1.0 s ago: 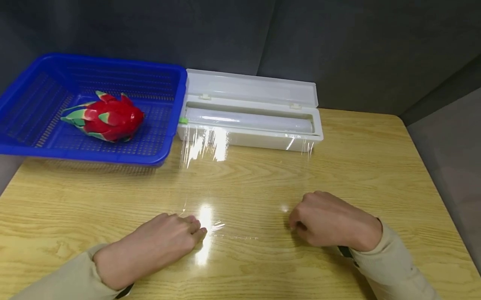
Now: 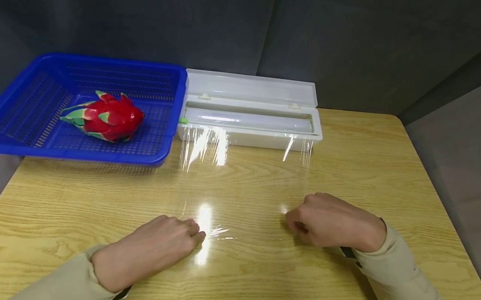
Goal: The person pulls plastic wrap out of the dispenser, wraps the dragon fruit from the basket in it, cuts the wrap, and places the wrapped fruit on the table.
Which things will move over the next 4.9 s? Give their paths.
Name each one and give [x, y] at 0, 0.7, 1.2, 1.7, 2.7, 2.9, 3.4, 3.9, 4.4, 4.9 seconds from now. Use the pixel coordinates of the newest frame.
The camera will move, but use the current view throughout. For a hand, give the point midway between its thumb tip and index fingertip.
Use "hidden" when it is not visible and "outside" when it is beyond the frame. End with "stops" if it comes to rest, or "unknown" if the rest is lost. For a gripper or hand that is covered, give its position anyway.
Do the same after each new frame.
clear plastic wrap sheet: [244, 184] [244, 186] [243, 187] [243, 187] [242, 189] [243, 189] [243, 190] [242, 193] stops
left hand: [197, 237] [199, 239] [200, 242] [198, 245] [195, 251] [193, 251] [192, 254] [192, 259] [193, 263] [193, 268]
right hand: [309, 231] [308, 235] [308, 236] [306, 239] [306, 246] [305, 245] [312, 247] [308, 256] [311, 257] [311, 262]

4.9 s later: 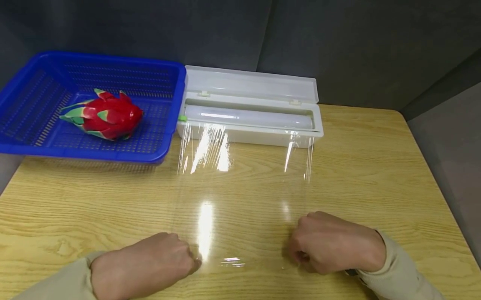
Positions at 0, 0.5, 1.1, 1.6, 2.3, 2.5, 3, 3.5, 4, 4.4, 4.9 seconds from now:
left hand: [194, 265] [192, 272] [191, 265] [202, 260] [209, 267] [211, 265] [214, 264] [215, 263] [216, 264] [207, 267] [201, 265]
right hand: [312, 259] [312, 260] [315, 255] [309, 251] [300, 256] [297, 255] [296, 243] [297, 242] [300, 244] stops

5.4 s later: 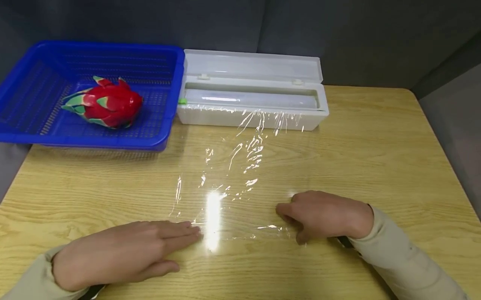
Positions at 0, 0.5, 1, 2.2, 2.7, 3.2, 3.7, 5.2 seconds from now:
left hand: [200, 248] [202, 250] [205, 252] [201, 257] [200, 256] [199, 257] [189, 251] [138, 127]
right hand: [305, 230] [289, 212] [283, 208] [285, 209] [293, 211] [287, 213] stops

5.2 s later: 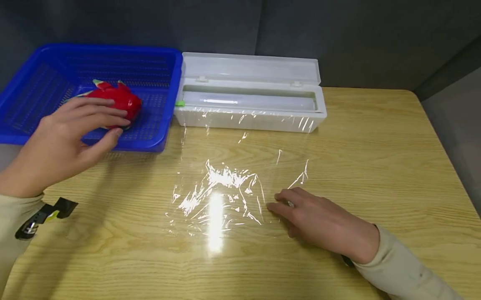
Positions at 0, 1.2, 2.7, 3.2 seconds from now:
left hand: [135, 129] [135, 102] [135, 112] [135, 106]

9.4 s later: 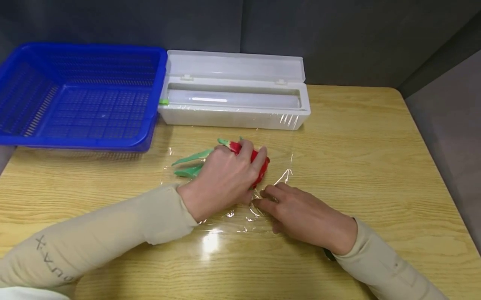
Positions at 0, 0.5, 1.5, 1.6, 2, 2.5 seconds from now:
left hand: [261, 164] [264, 162] [267, 179] [263, 176] [233, 163] [208, 180]

